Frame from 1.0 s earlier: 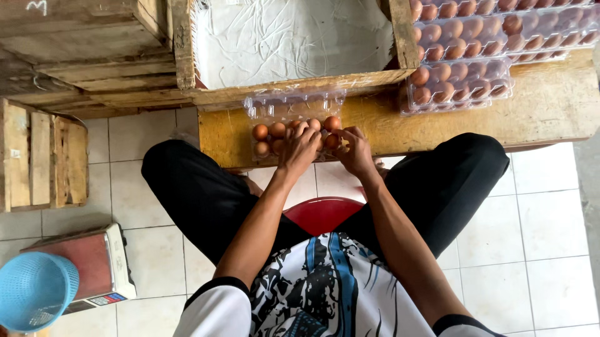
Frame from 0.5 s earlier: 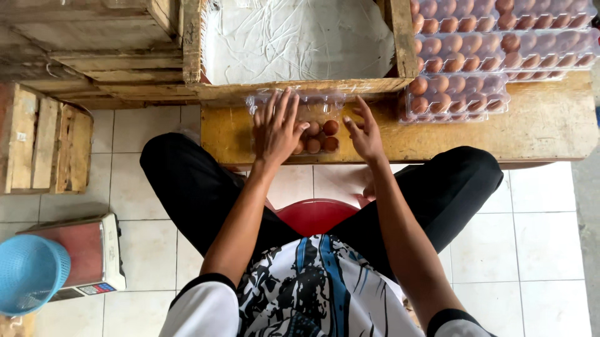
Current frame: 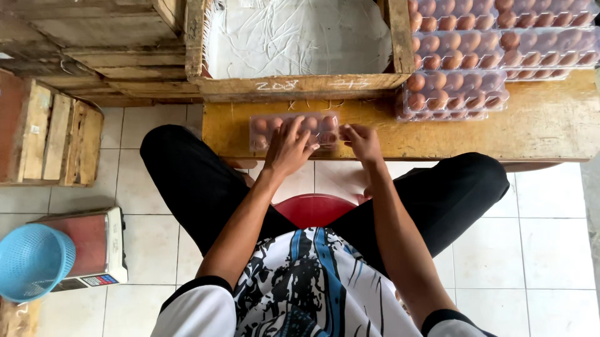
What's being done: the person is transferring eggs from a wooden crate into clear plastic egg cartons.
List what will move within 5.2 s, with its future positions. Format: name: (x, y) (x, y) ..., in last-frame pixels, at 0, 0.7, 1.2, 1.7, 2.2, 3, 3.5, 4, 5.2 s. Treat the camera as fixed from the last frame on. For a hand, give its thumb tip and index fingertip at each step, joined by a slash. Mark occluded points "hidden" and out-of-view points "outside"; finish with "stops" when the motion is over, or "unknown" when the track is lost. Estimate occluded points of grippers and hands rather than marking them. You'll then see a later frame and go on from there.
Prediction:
clear plastic carton of ten eggs: (293, 132) (294, 133) (297, 133) (300, 134) (301, 132) (310, 133) (312, 132) (319, 131) (324, 131)
left hand: (317, 144)/(308, 132) (324, 157)/(316, 171) (325, 144)/(309, 149) (331, 145)/(313, 145) (313, 141)/(296, 149) (320, 143)/(304, 148) (307, 141)/(288, 147) (312, 139)/(297, 141) (285, 129)/(280, 126)
right hand: (345, 124)/(340, 125) (336, 130)/(340, 120) (339, 134)/(340, 121) (334, 139)/(341, 119) (332, 140)/(346, 117) (340, 145)/(362, 136) (323, 143)/(324, 148) (328, 144)/(327, 148) (315, 146)/(312, 151)

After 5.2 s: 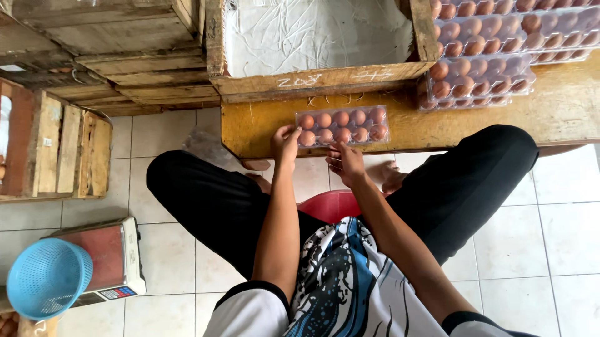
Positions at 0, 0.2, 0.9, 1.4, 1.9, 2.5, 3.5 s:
clear plastic carton of ten eggs: (341, 127) (342, 126) (341, 125) (402, 142) (506, 125) (562, 99) (545, 72)
left hand: (301, 127)/(295, 125) (302, 127)/(294, 125) (315, 126)/(301, 124) (375, 154)/(355, 148) (483, 140)/(455, 136) (536, 116)/(503, 104) (510, 137)/(494, 117)
right hand: (333, 142)/(330, 148) (332, 143)/(328, 149) (362, 120)/(386, 111) (437, 138)/(450, 132) (550, 111)/(558, 112) (590, 105)/outside (555, 74)/(574, 80)

